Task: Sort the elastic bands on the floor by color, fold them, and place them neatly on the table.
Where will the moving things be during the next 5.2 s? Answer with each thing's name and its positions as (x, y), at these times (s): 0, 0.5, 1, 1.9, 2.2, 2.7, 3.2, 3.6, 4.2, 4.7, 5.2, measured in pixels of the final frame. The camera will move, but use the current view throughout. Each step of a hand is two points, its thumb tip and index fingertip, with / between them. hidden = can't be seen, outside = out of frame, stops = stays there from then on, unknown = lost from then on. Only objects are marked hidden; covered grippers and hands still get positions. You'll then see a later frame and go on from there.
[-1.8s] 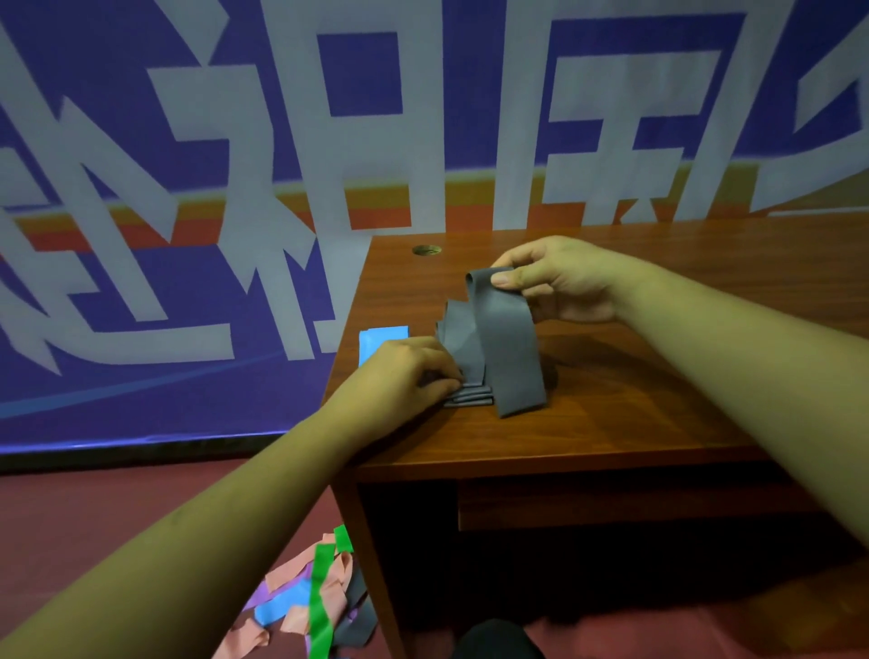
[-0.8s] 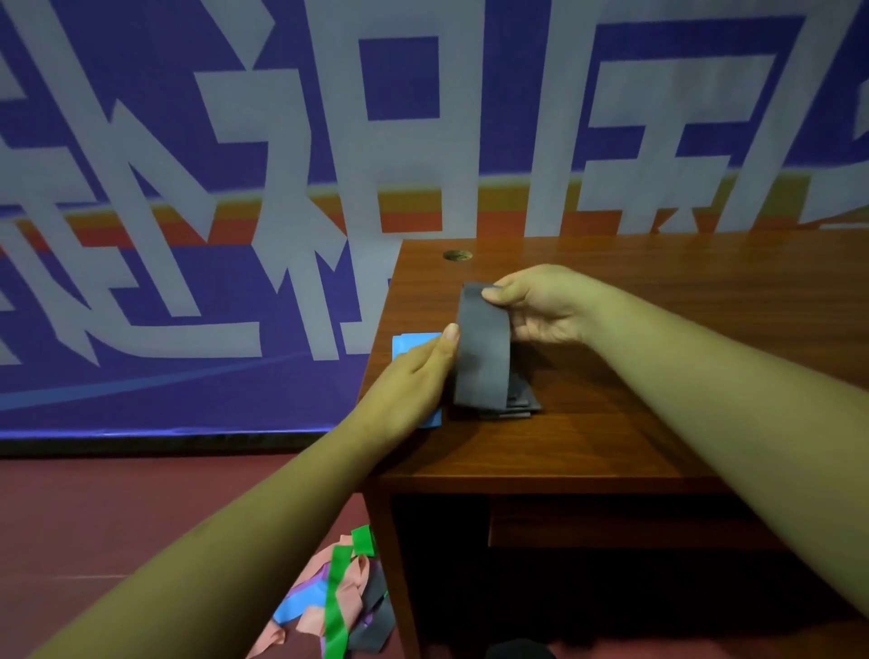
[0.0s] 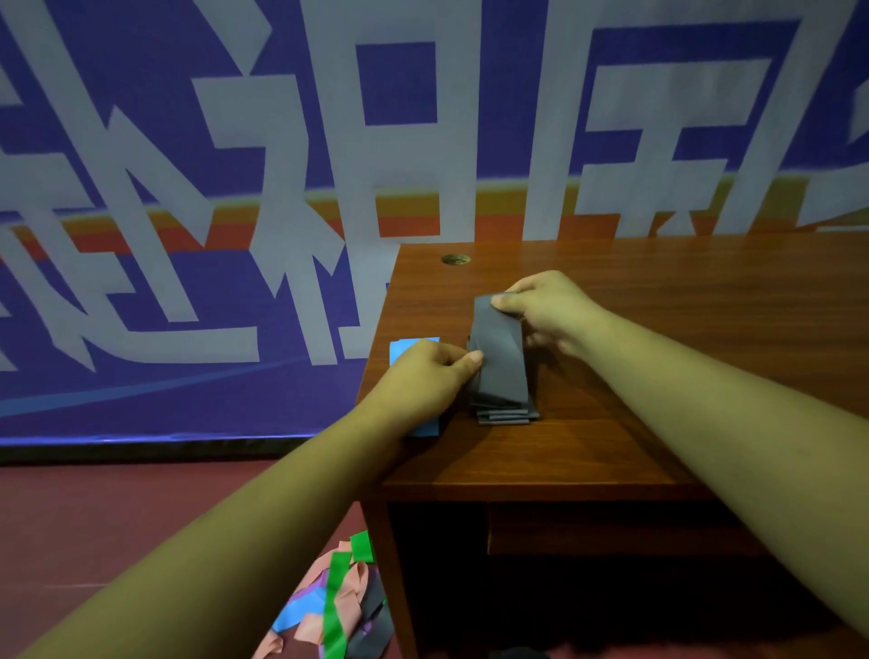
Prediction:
green elastic band: (334, 603) (334, 603) (334, 603) (334, 603) (334, 603) (334, 603) (334, 603) (330, 613) (289, 614) (242, 588) (194, 611)
left hand: (480, 347)/(485, 375) (489, 370)/(474, 369) (483, 384)/(509, 374) (146, 427)/(150, 423) (78, 533)/(83, 532) (197, 628)/(195, 641) (293, 656)/outside outside (264, 629)/(260, 626) (201, 596)/(203, 582) (107, 557)/(108, 559)
right hand: (493, 298)/(495, 305) (485, 311)/(489, 312) (486, 326)/(492, 318) (256, 342)/(263, 337) (174, 472)/(186, 462) (301, 577)/(304, 579) (332, 648)/(335, 643) outside/(337, 655) (291, 616)/(288, 612) (241, 576)/(239, 566) (138, 580)/(123, 559)

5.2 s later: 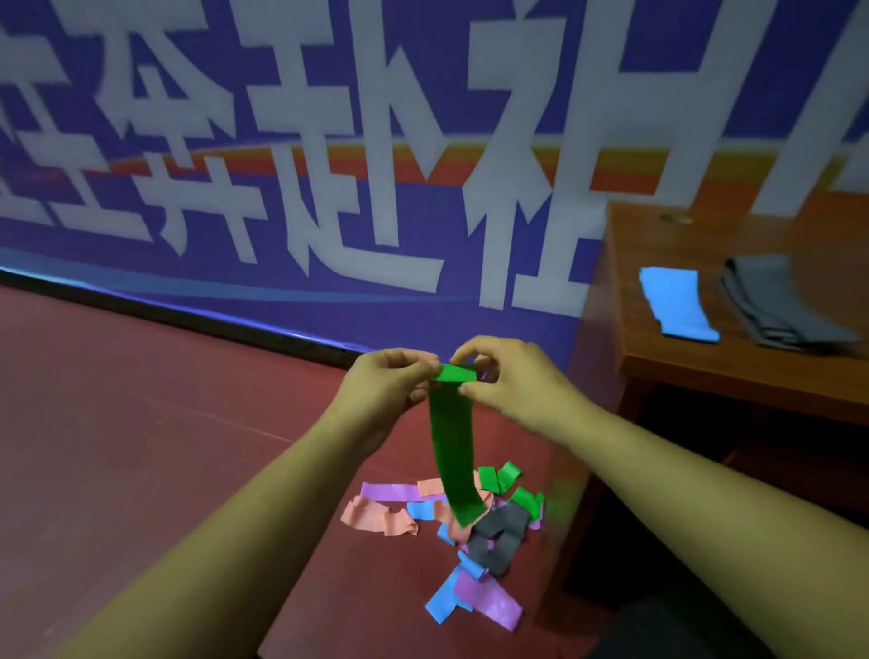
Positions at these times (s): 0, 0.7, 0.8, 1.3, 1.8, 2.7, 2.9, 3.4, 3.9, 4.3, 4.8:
green elastic band: (454, 438) (547, 345) (558, 340) (572, 282) (550, 298) (600, 313) (629, 344) (839, 366) outside outside outside
left hand: (436, 365)/(439, 365) (591, 357)/(591, 363) (610, 350)/(606, 360) (603, 344)/(626, 368) (507, 224)/(590, 256) (581, 184)/(678, 230) (659, 205)/(730, 284) outside outside outside outside
right hand: (459, 385)/(453, 367) (587, 168)/(590, 172) (613, 134)/(610, 142) (682, 65)/(663, 66) (734, 193)/(700, 221) (640, 382)/(661, 378) (754, 264)/(761, 256) outside outside outside outside

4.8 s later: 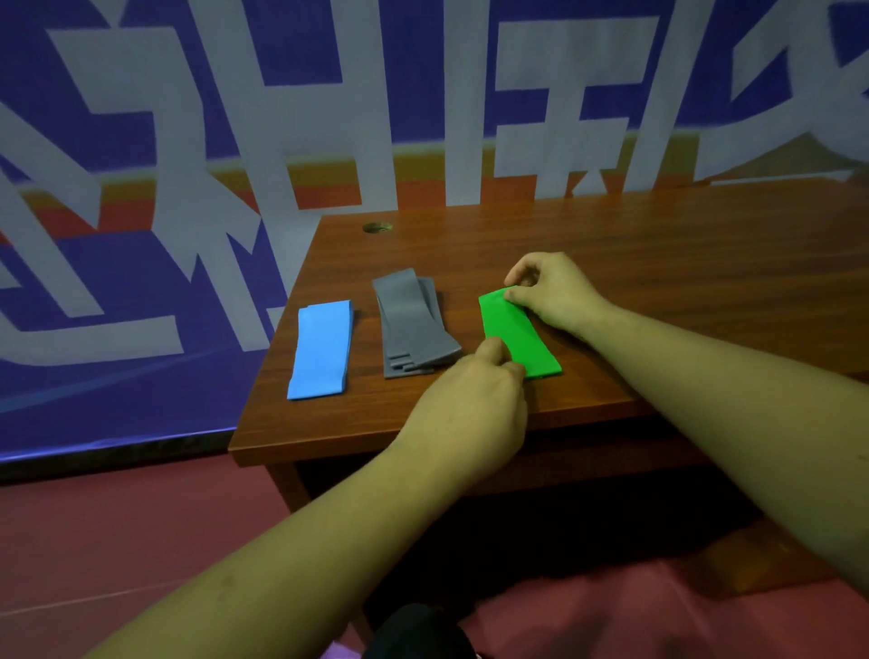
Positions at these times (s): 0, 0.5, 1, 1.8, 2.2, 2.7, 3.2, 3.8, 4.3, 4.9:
purple elastic band: outside outside outside outside outside outside (252, 615) (93, 637) outside outside
left hand: (525, 374)/(527, 362) (424, 329)/(427, 320) outside (191, 618)/(189, 627) (268, 636)/(275, 630) outside (234, 625)/(234, 622) (74, 587)/(68, 562) outside outside
right hand: (506, 294)/(507, 288) (480, 260)/(478, 262) (99, 383)/(110, 365) (272, 580)/(274, 576) (311, 647)/(317, 645) outside (261, 611)/(250, 604) (106, 577)/(122, 546) outside outside

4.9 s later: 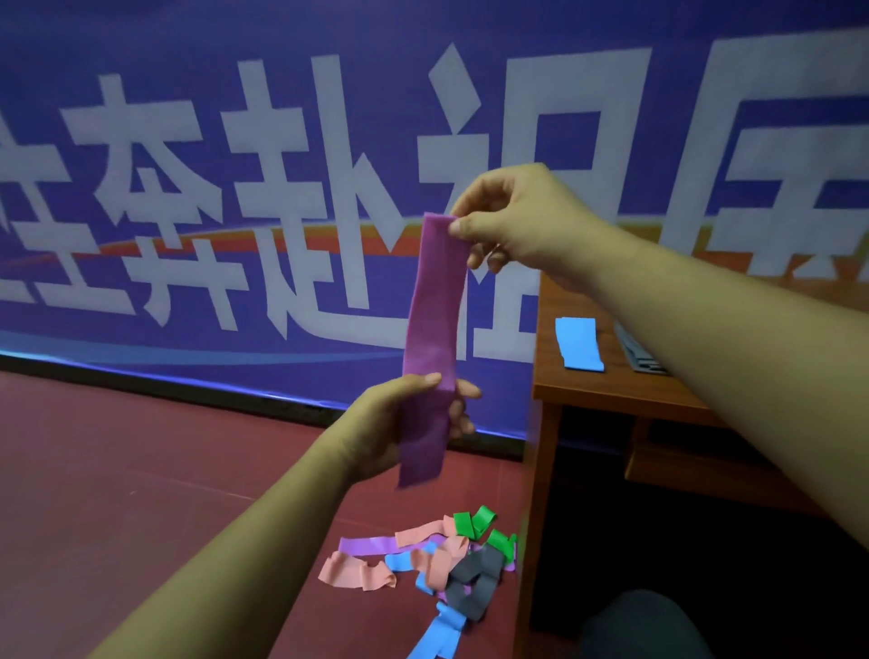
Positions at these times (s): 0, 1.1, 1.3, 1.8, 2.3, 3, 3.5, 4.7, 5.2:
purple elastic band: (432, 351) (402, 357) (402, 362) (421, 385) (518, 382) (813, 338) (838, 381) (808, 355) (808, 355)
left hand: (453, 382)/(480, 397) (333, 296)/(420, 301) (340, 298)/(420, 304) (389, 291)/(462, 327) (551, 307)/(579, 352) (804, 357)/(806, 347) (839, 386)/(835, 371) (592, 302)/(588, 300) (362, 390)/(358, 390)
right hand: (454, 226)/(454, 225) (435, 388)/(443, 383) (432, 398)/(442, 394) (467, 366)/(474, 358) (542, 318)/(542, 315) (840, 264)/(835, 262) (847, 331)/(844, 326) (675, 283)/(672, 287) (421, 356)/(425, 358)

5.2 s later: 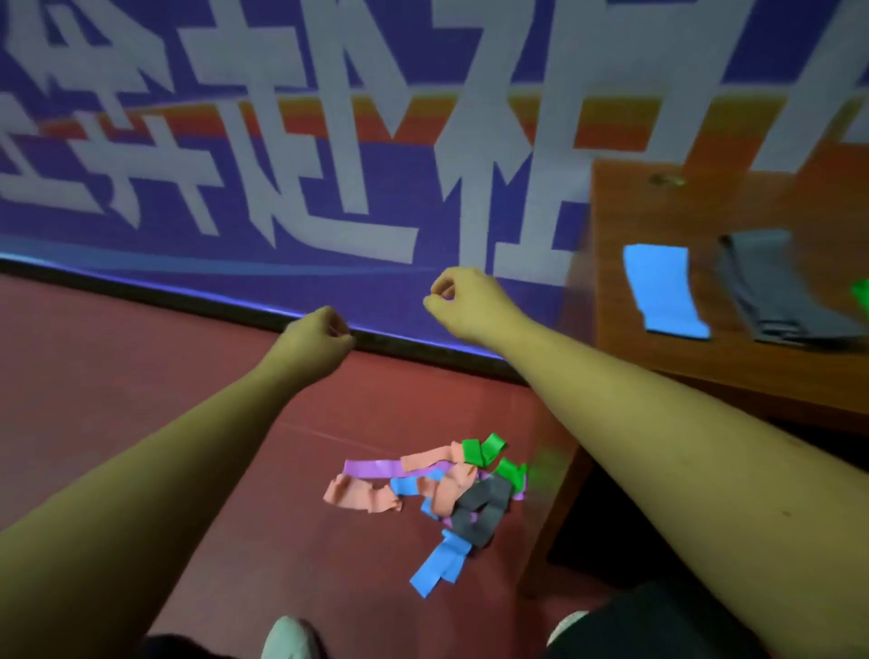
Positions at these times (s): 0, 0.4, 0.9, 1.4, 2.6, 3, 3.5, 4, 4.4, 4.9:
salmon pink elastic band: (449, 488) (449, 488) (449, 488) (444, 483) (404, 432) (438, 427) (453, 438) (419, 407) (421, 361) (343, 334)
left hand: (350, 338)/(346, 336) (354, 421)/(356, 421) (400, 473)/(399, 479) (440, 490)/(436, 486) (371, 386)/(373, 393) (409, 335)/(416, 338) (443, 339)/(418, 316) (468, 425)/(499, 430) (435, 375)/(462, 438) (226, 260)/(363, 269)
right hand: (430, 297)/(435, 298) (435, 405)/(437, 408) (452, 470)/(456, 468) (452, 490)/(447, 490) (404, 352)/(397, 357) (461, 306)/(449, 311) (429, 272)/(426, 277) (448, 170)/(452, 194) (502, 118)/(491, 126) (433, 321)/(421, 348)

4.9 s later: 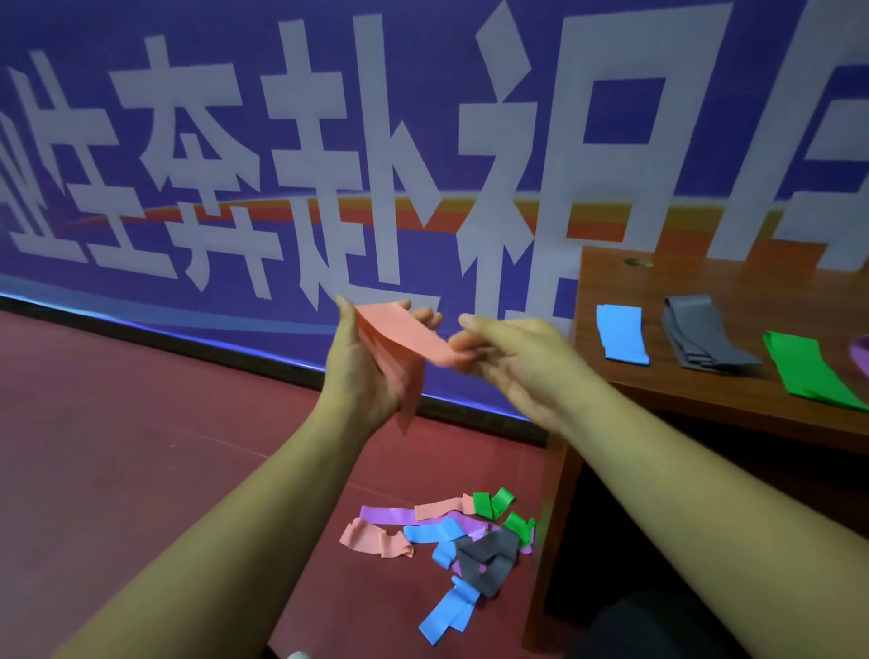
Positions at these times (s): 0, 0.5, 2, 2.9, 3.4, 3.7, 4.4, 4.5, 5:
salmon pink elastic band: (402, 342) (402, 348) (635, 328) outside outside outside outside outside hidden
left hand: (344, 293)/(417, 304) (341, 278)/(417, 289) (633, 338)/(646, 344) outside outside outside outside (790, 275)/(784, 275) (423, 315)/(414, 318)
right hand: (460, 328)/(452, 343) (430, 386)/(443, 387) (632, 271)/(632, 272) outside outside outside outside (839, 262)/(832, 266) (488, 296)/(490, 293)

